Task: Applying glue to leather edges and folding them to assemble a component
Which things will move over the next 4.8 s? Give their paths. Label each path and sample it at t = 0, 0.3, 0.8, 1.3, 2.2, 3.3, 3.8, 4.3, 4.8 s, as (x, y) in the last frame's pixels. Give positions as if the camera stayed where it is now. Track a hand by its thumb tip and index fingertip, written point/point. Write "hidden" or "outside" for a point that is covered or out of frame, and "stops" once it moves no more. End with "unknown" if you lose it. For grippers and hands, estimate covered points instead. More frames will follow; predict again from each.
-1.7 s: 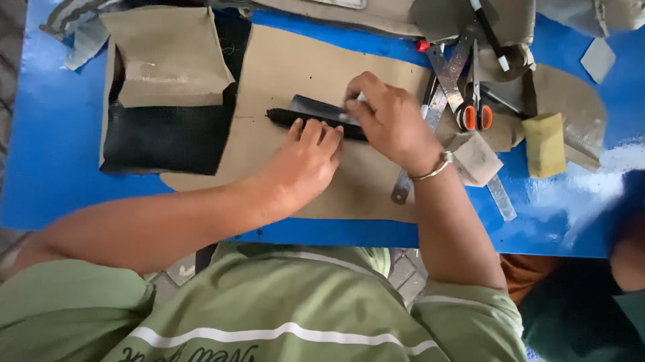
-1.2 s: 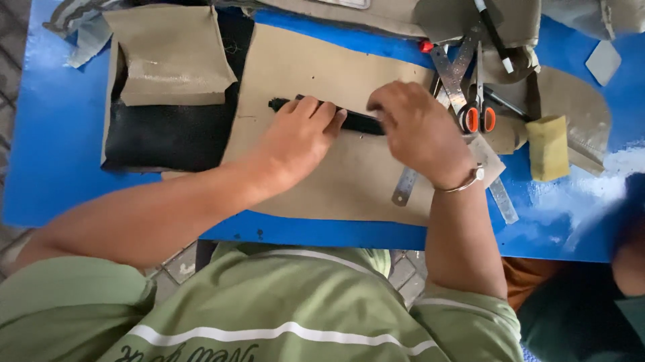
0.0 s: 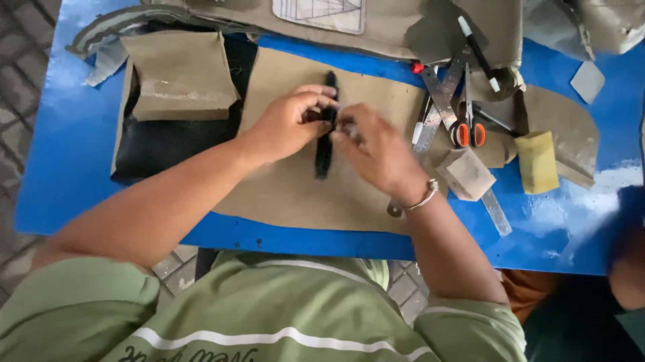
black leather sheet with grey backing: (326, 126) (321, 144) (334, 142) (345, 24) (338, 96) (335, 85) stops
small white glue tube: hidden hidden hidden hidden hidden (310, 116) (311, 121) (309, 124) (334, 122)
left hand: (330, 125)/(336, 108) (318, 138)/(335, 104) (312, 151)/(318, 133) (310, 69)/(319, 68) (299, 142)/(310, 126) (288, 138)/(297, 128) (282, 135)/(306, 107) (291, 138)/(307, 111) (284, 137)/(304, 108)
right hand: (332, 132)/(339, 114) (344, 137)/(343, 108) (359, 147)/(362, 137) (382, 83)/(386, 82) (359, 160)/(358, 152) (298, 118)/(305, 112) (302, 129)/(306, 119) (300, 130)/(302, 121) (327, 128)/(330, 123)

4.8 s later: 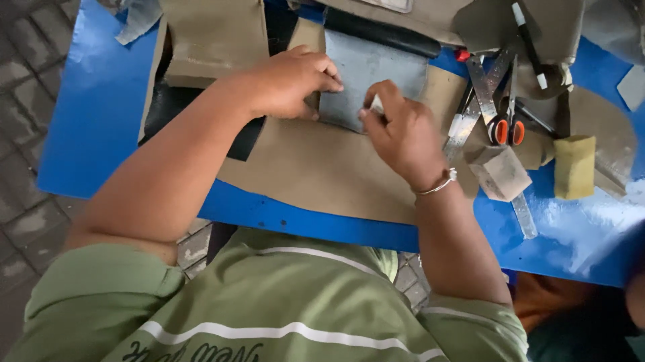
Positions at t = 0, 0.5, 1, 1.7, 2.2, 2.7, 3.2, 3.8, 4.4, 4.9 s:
small white glue tube: (375, 106) (385, 109) (401, 111) (361, 107) (342, 106) (359, 107) (372, 108) (388, 111) (402, 112) (371, 102)
left hand: (315, 117)/(339, 88) (315, 117)/(341, 87) (311, 115)/(338, 87) (331, 120)/(332, 105) (317, 117)/(330, 106) (332, 121)/(334, 101) (319, 113)/(332, 112) (319, 110)/(333, 118) (316, 109)/(333, 119) (314, 119)/(331, 102)
right hand: (366, 112)/(370, 107) (375, 113)/(377, 111) (402, 118)/(398, 114) (351, 111)/(355, 106) (331, 112)/(337, 100) (347, 111)/(352, 107) (362, 109)/(367, 105) (379, 107)/(385, 106) (395, 107)/(399, 105) (352, 103)/(361, 97)

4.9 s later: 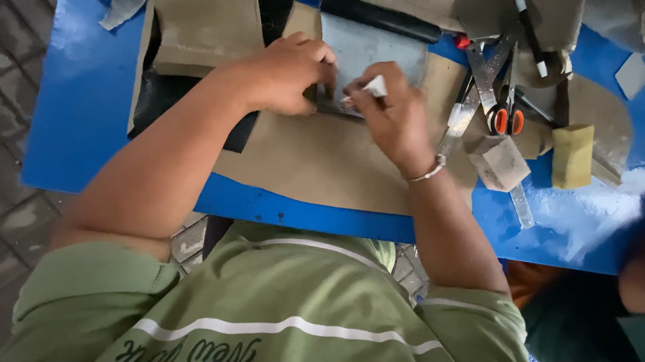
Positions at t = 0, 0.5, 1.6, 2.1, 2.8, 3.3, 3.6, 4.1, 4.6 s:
small white glue tube: (371, 89) (372, 92) (398, 102) (380, 99) (356, 96) (338, 97) (351, 95) (374, 95) (393, 98)
left hand: (312, 108)/(328, 91) (309, 108)/(328, 83) (312, 108)/(334, 109) (312, 108)/(329, 113) (326, 110)/(332, 84) (309, 102)/(328, 86) (318, 113)/(332, 94) (308, 107)/(329, 102) (308, 108)/(331, 107)
right hand: (351, 91)/(360, 84) (360, 93)/(364, 92) (387, 108)/(392, 104) (370, 100)/(373, 100) (346, 98)/(347, 93) (329, 106)/(330, 95) (342, 102)/(346, 92) (365, 100)/(367, 95) (385, 102)/(385, 100)

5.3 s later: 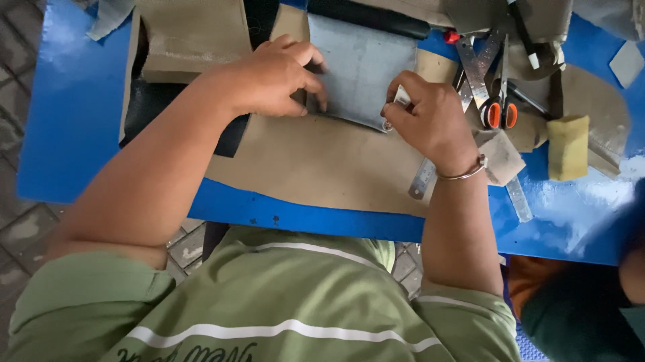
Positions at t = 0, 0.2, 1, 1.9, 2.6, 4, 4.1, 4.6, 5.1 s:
small white glue tube: (399, 101) (397, 101) (363, 97) (338, 100) (380, 98) (358, 96) (350, 96) (371, 95) (391, 99)
left hand: (301, 110)/(321, 108) (301, 110)/(319, 111) (301, 107)/(318, 113) (319, 115)/(325, 88) (300, 111)/(324, 86) (301, 112)/(323, 90) stops
right hand: (396, 108)/(394, 103) (393, 109)/(390, 104) (354, 100)/(354, 99) (327, 106)/(326, 99) (369, 102)/(370, 104) (346, 100)/(347, 97) (340, 100)/(341, 96) (362, 95)/(362, 96) (388, 108)/(385, 102)

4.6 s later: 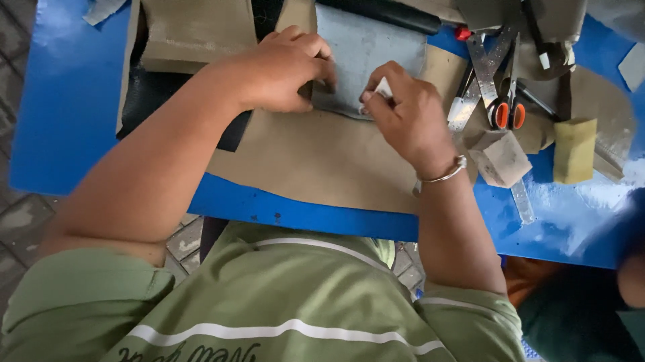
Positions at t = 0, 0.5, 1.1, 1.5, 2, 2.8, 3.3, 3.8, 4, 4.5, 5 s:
small white glue tube: (380, 92) (400, 96) (384, 95) (344, 97) (380, 94) (388, 93) (342, 99) (396, 98) (398, 92) hidden hidden
left hand: (305, 103)/(329, 88) (306, 106)/(332, 87) (302, 103)/(329, 86) (314, 102)/(325, 93) (305, 106)/(329, 84) (302, 104)/(330, 86) (313, 105)/(330, 89) (314, 113)/(323, 94) (335, 121)/(325, 98) (323, 99)/(330, 93) (318, 112)/(320, 120)
right hand: (371, 92)/(371, 93) (397, 106)/(393, 99) (370, 98)/(376, 97) (335, 103)/(332, 95) (368, 100)/(371, 98) (376, 97)/(379, 98) (329, 104)/(328, 97) (391, 105)/(396, 103) (395, 97)/(387, 93) (380, 113)/(379, 103) (380, 114)/(375, 112)

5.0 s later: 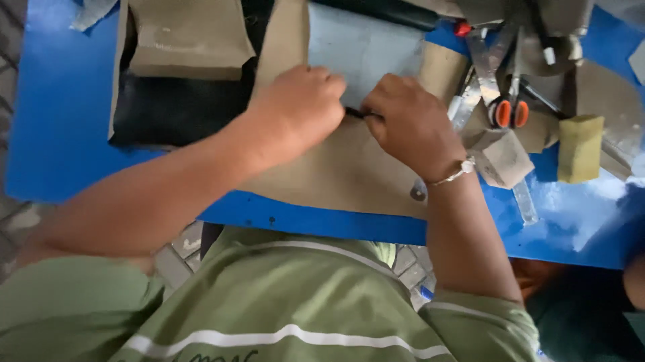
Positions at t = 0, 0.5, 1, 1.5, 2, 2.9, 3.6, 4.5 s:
left hand: (311, 114)/(313, 122) (328, 97)/(313, 107) (325, 101)/(321, 108) (320, 96)/(322, 104) (287, 98)/(305, 109) (291, 97)/(310, 104) (293, 100)/(313, 106) (291, 103)/(316, 107)

